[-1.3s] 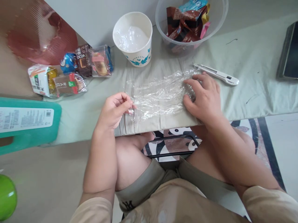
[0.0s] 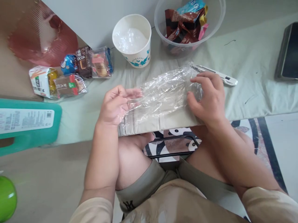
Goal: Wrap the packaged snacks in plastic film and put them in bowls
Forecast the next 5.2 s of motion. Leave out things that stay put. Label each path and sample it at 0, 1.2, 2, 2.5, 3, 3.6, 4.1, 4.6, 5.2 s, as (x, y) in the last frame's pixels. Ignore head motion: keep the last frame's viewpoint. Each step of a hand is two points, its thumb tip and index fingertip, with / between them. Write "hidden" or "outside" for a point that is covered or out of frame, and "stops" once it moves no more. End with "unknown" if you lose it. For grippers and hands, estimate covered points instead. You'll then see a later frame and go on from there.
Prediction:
clear plastic film sheet: (163, 94) (183, 72) (167, 97) (167, 102) (176, 92) (174, 115) (169, 103) (168, 97) (173, 92)
left hand: (133, 99)/(121, 100) (145, 104)/(152, 93) (163, 94)/(162, 96) (163, 96)/(165, 93) (159, 94)/(163, 95) (164, 106)/(165, 110) (156, 93)/(154, 94) (157, 94)/(149, 87) (164, 96)/(164, 93)
right hand: (190, 92)/(188, 81) (199, 83)/(195, 87) (179, 99)/(182, 96) (177, 99)/(174, 99) (185, 95)/(180, 90) (183, 105)/(183, 107) (189, 94)/(187, 100) (177, 99)/(182, 82) (181, 96)/(183, 91)

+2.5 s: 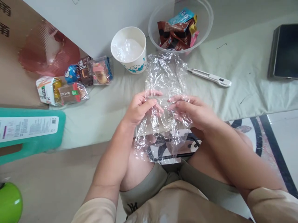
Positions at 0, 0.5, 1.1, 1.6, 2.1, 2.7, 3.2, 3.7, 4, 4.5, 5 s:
clear plastic film sheet: (164, 105) (171, 96) (170, 118) (166, 107) (164, 101) (169, 96) (170, 100) (173, 101) (167, 95) (172, 105) (174, 98)
left hand: (160, 100)/(162, 97) (156, 98)/(160, 98) (160, 110)/(162, 113) (153, 97)/(151, 98) (152, 98)/(146, 92) (160, 100)/(161, 96) (160, 98)/(158, 97) (160, 99)/(154, 99) (157, 98)/(149, 89) (162, 103)/(166, 85) (170, 103)/(169, 99)
right hand: (172, 103)/(170, 102) (181, 98)/(175, 93) (178, 108)/(178, 110) (184, 98)/(182, 103) (173, 102)/(177, 86) (176, 100)/(179, 94) (181, 96)/(181, 94) (191, 91)/(187, 102) (177, 102)/(185, 85) (173, 111)/(178, 112) (176, 104)/(173, 98)

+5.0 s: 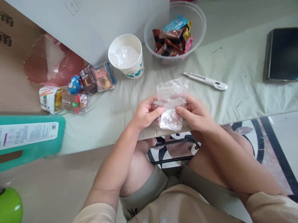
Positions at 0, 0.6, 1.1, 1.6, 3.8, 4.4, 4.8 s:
clear plastic film sheet: (170, 104) (168, 107) (118, 48) (130, 62) (126, 57) (123, 50) outside
white paper bowl with teal print: (127, 56) (127, 56) (127, 56) (127, 56) (127, 56) (128, 55) (218, 15)
left hand: (166, 108)/(165, 105) (166, 110)/(163, 104) (99, 45)/(110, 29) (125, 65)/(127, 63) (128, 79)/(118, 56) (132, 72)/(131, 73) (217, 53)/(213, 56)
right hand: (172, 109)/(170, 103) (172, 111)/(172, 99) (178, 104)/(178, 94) (177, 103)/(177, 94) (189, 84)/(189, 72) (191, 79)/(193, 61) (259, 52)/(265, 36)

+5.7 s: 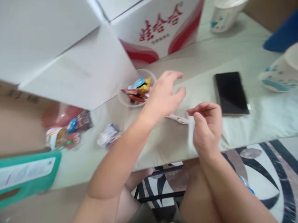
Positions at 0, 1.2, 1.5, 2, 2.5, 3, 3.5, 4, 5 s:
white paper bowl with teal print: (282, 71) (282, 71) (282, 71) outside (135, 126) (118, 110) (112, 111) stops
blue and pink snack packet bundle: (109, 136) (109, 136) (109, 136) (109, 136) (109, 136) (112, 137) (123, 150) (123, 137) (125, 140)
white utility knife: (177, 118) (177, 118) (177, 118) (177, 118) (177, 118) (177, 118) (177, 118) (177, 118) (166, 117)
left hand: (179, 89)/(185, 78) (85, 151)/(91, 146) (162, 148)/(167, 138) (174, 139)/(178, 138) (74, 148)/(86, 150) (114, 144)/(110, 132) (118, 159)/(124, 144) (118, 150)/(118, 125) (121, 148)/(124, 127)
right hand: (193, 114)/(197, 108) (158, 136)/(159, 133) (225, 131)/(227, 125) (291, 82)/(287, 71) (131, 150)/(124, 153) (111, 127)/(107, 125) (125, 148)/(128, 138) (131, 144)/(137, 137) (160, 122)/(163, 116)

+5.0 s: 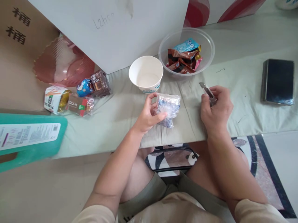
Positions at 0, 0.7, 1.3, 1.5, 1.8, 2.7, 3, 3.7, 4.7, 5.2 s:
blue and pink snack packet bundle: (168, 109) (164, 107) (165, 103) (163, 105) (154, 106) (170, 117) (173, 118) (175, 115) (170, 116) (170, 116)
clear plastic film sheet: hidden hidden hidden hidden hidden (164, 115) (159, 115) (162, 116) (177, 134) (170, 133)
white utility knife: (209, 94) (201, 97) (178, 111) (179, 113) (182, 114) (208, 101) stops
left hand: (167, 116)/(161, 95) (167, 107)/(160, 96) (169, 112)/(157, 92) (168, 114)/(154, 92) (151, 112)/(141, 92) (158, 116)/(157, 115) (147, 113)/(144, 108) (148, 109)/(146, 106) (141, 147)/(137, 144) (142, 112)/(136, 98)
right hand: (204, 97)/(206, 91) (195, 104)/(192, 98) (181, 115)/(183, 116) (182, 116)/(183, 118) (186, 117)/(184, 116) (188, 115)/(185, 102) (185, 118)/(175, 112) (182, 118)/(182, 109) (204, 128)/(203, 137) (192, 117)/(185, 111)

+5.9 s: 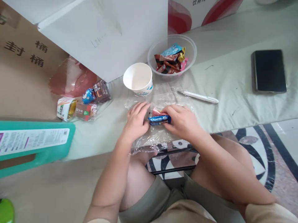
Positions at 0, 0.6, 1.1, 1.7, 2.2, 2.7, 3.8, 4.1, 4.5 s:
blue and pink snack packet bundle: (160, 118) (195, 35) (167, 55) (166, 50) stops
clear plastic film sheet: (158, 131) (161, 118) (161, 118) (161, 118) (164, 125) (169, 106) (167, 111) (170, 109) (160, 126)
left hand: (143, 121)/(151, 105) (144, 117)/(152, 108) (145, 116)/(152, 107) (136, 116)/(144, 106) (132, 116)/(138, 117) (165, 150)/(166, 126) (149, 121)/(146, 115) (154, 122)/(155, 122) (119, 109)/(135, 110)
right hand: (166, 121)/(162, 115) (192, 52)/(196, 37) (164, 57)/(162, 53) (204, 131)/(190, 125) (196, 134)/(196, 136) (207, 86)/(207, 91) (183, 108)/(180, 104) (161, 134)/(157, 119) (168, 130)/(170, 133)

